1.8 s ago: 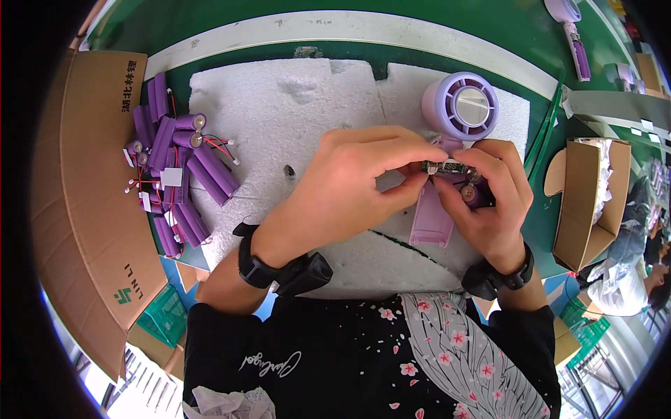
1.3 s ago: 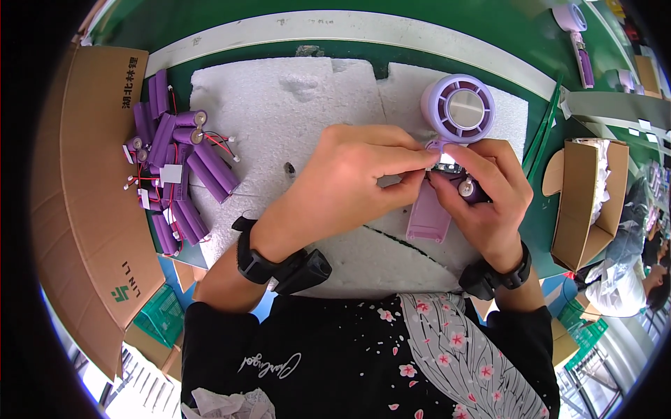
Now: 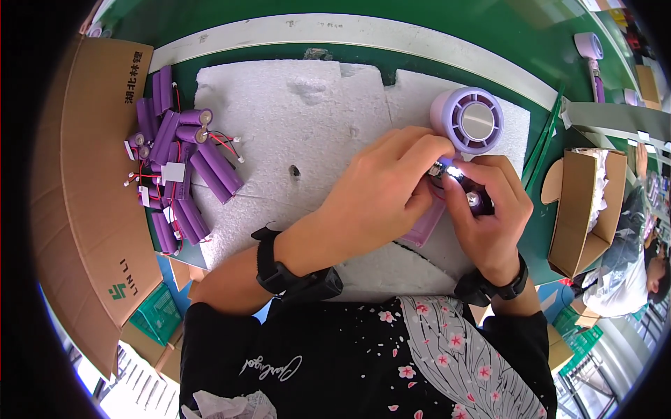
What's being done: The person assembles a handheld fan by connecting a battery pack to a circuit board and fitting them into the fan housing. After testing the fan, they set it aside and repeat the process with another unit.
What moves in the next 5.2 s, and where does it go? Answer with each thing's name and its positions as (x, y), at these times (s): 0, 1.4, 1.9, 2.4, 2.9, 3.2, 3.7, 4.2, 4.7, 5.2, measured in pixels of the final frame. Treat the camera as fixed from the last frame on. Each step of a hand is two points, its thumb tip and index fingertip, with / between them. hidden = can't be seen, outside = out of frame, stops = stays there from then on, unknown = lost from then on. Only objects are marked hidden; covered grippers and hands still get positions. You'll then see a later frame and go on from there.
lilac handheld fan with open handle: (451, 157) (451, 157) (446, 160) (428, 131) (427, 131) (427, 132) (429, 131) (426, 134) (413, 131) (405, 129)
purple battery pack with wires: (478, 200) (475, 205) (479, 195) (481, 184) (468, 175) (468, 176) (468, 174) (464, 175) (454, 171) (453, 168)
small green circuit board: (446, 171) (442, 171) (444, 183) (428, 151) (427, 153) (427, 153) (430, 151) (423, 153) (409, 146) (403, 144)
white adhesive backing paper: hidden hidden hidden (474, 197) (476, 175) (477, 174) (477, 173) (471, 174) (465, 171) (600, 194)
left hand: (422, 179)/(450, 150) (422, 184)/(447, 156) (422, 178)/(456, 171) (401, 159)/(441, 143) (399, 159)/(435, 141) (401, 158)/(435, 141) (403, 158)/(438, 140) (403, 161)/(433, 143) (392, 159)/(421, 139) (380, 156)/(408, 135)
right hand: (448, 179)/(460, 165) (450, 183)/(455, 169) (445, 197)/(459, 175) (467, 198)/(467, 158) (475, 192)/(481, 183) (474, 193)/(475, 185) (476, 191)/(480, 185) (476, 186)/(481, 181) (465, 191)/(479, 181) (582, 180)/(582, 176)

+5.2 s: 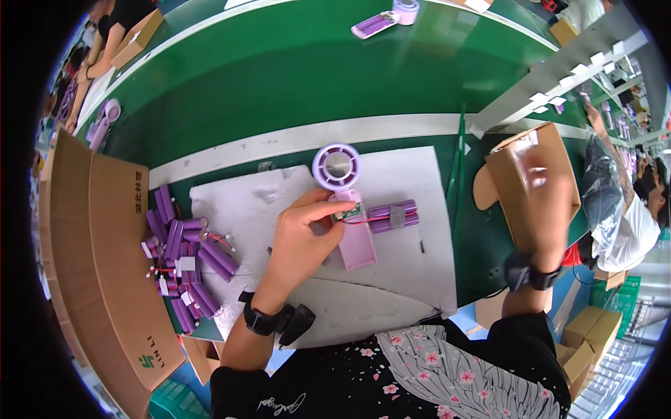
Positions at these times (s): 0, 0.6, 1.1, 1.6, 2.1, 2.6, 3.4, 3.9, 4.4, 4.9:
lilac handheld fan with open handle: (346, 200) (353, 199) (357, 200) (368, 202) (372, 201) (373, 202) (378, 201) (392, 193) (405, 180) (370, 42)
purple battery pack with wires: (393, 216) (398, 231) (412, 232) (419, 240) (381, 253) (380, 251) (382, 246) (392, 239) (404, 227) (379, 61)
small green circuit board: (349, 212) (357, 211) (362, 211) (370, 213) (372, 214) (371, 214) (373, 214) hidden hidden hidden
left hand: (336, 225)/(350, 204) (341, 226)/(357, 202) (352, 232)/(362, 204) (357, 231)/(368, 205) (358, 226)/(371, 204) (356, 226)/(370, 204) (367, 236)/(375, 207) (376, 241)/(381, 201) (383, 234)/(390, 201) (264, 227)/(263, 195)
right hand: (513, 173)/(511, 170) (395, 254)/(377, 212) (435, 272)/(381, 207) (443, 282)/(386, 205) (393, 279)/(370, 235) (394, 276)/(373, 236) (393, 269)/(384, 236) (388, 245)/(385, 219) (404, 246)/(390, 221) (385, 190)/(379, 163)

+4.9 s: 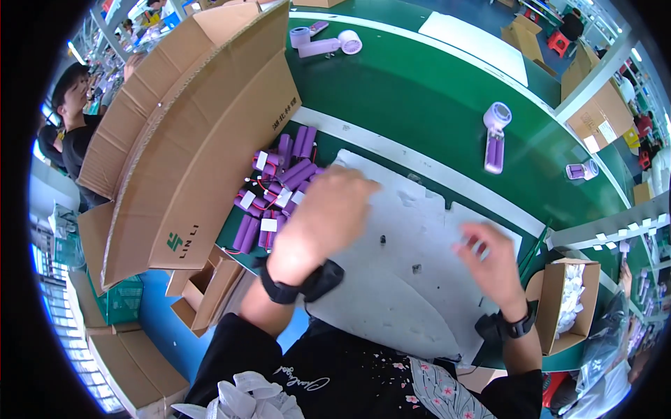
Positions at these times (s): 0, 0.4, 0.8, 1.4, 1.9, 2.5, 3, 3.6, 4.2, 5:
lilac handheld fan with open handle: (333, 45) (333, 45) (333, 45) (333, 45) (357, 58) (450, 232) (454, 239) (465, 243) stops
purple battery pack with wires: (324, 170) (322, 170) (477, 263) (457, 261) (458, 261) (479, 238) (475, 247) (464, 272) (469, 277) (486, 266)
small green circuit board: hidden hidden hidden hidden hidden hidden (432, 247) (442, 254) (452, 260) (449, 251)
left hand: (365, 210)/(381, 185) (316, 177)/(329, 160) (435, 267)/(455, 199) (313, 68)/(308, 49) (358, 61)/(350, 55) (439, 269)/(453, 244) (434, 265)/(439, 245) (441, 265)/(452, 248) (442, 259)/(457, 259) (456, 359)/(461, 355)
right hand: (469, 239)/(479, 217) (420, 274)/(422, 267) (449, 258)/(450, 241) (430, 260)/(423, 251) (432, 258)/(431, 254) (451, 238)/(461, 235) (451, 249)/(465, 246) (454, 268)/(462, 255) (465, 276)/(467, 262) (467, 298)/(474, 272)

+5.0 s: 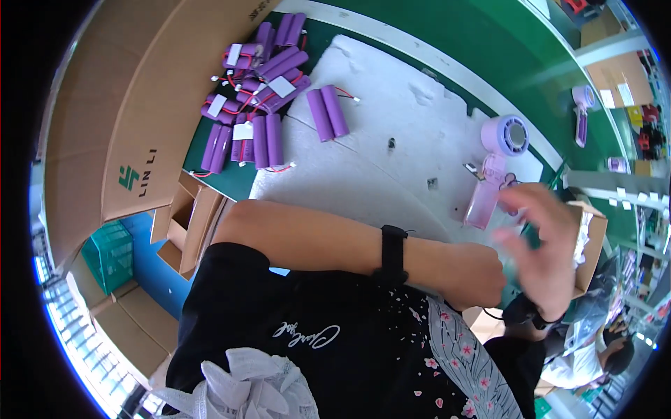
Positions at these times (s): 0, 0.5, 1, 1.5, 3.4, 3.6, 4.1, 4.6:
left hand: (464, 297)/(469, 293) (475, 304)/(484, 301) (475, 317)/(476, 315) (488, 318)/(495, 308) (442, 304)/(455, 296) (461, 297)/(465, 290) (467, 317)/(470, 311) (463, 328)/(465, 322)
right hand: (492, 230)/(502, 198) (401, 233)/(397, 224) (391, 218)/(388, 228) (389, 222)/(391, 226) (374, 235)/(388, 254) (378, 249)/(392, 258) (386, 265)/(390, 262) (396, 278)/(375, 266)

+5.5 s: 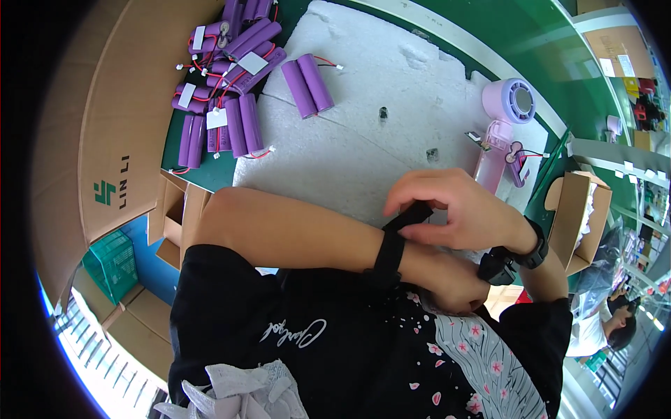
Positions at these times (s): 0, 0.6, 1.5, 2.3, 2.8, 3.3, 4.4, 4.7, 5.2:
purple battery pack with wires: (516, 163) (516, 163) (516, 163) (494, 166) (495, 167) (494, 167) (512, 168) (506, 172) (507, 174)
left hand: (474, 309)/(463, 304) (460, 303)/(456, 301) (492, 223)/(489, 210) (446, 155)/(458, 138) (439, 150)/(461, 143) (448, 154)/(469, 147) (457, 154)/(466, 148) (447, 158)/(469, 139) (452, 159)/(470, 140)
right hand: (413, 231)/(399, 215) (402, 248)/(384, 213) (518, 162)/(527, 147) (457, 157)/(467, 143) (457, 164)/(467, 153) (462, 164)/(469, 149) (468, 165)/(476, 155) (465, 171)/(469, 161) (466, 175)/(473, 162)

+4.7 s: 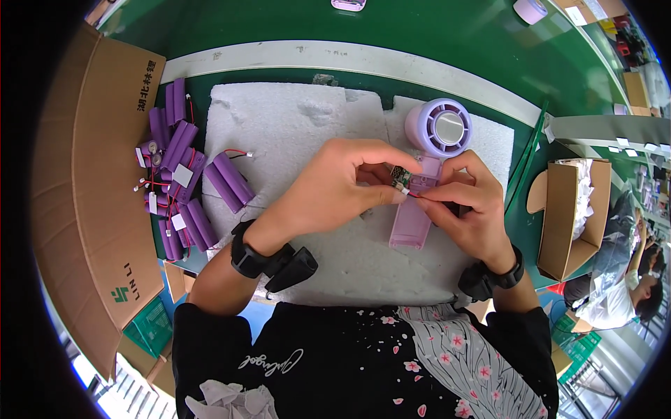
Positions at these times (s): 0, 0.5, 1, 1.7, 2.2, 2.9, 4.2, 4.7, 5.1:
small green circuit board: (401, 178) (410, 183) (424, 181) (431, 181) (429, 181) (426, 188) stops
left hand: (396, 200)/(415, 175) (401, 201)/(414, 177) (402, 195)/(428, 170) (403, 193)/(420, 179) (411, 194)/(428, 167) (407, 198)/(435, 172) (405, 192)/(433, 168) (405, 192)/(432, 169) (402, 185)/(429, 170)
right hand: (423, 203)/(423, 195) (426, 207)/(428, 195) (424, 195)/(433, 171) (424, 198)/(431, 165) (428, 192)/(438, 171) (437, 197)/(440, 181) stops

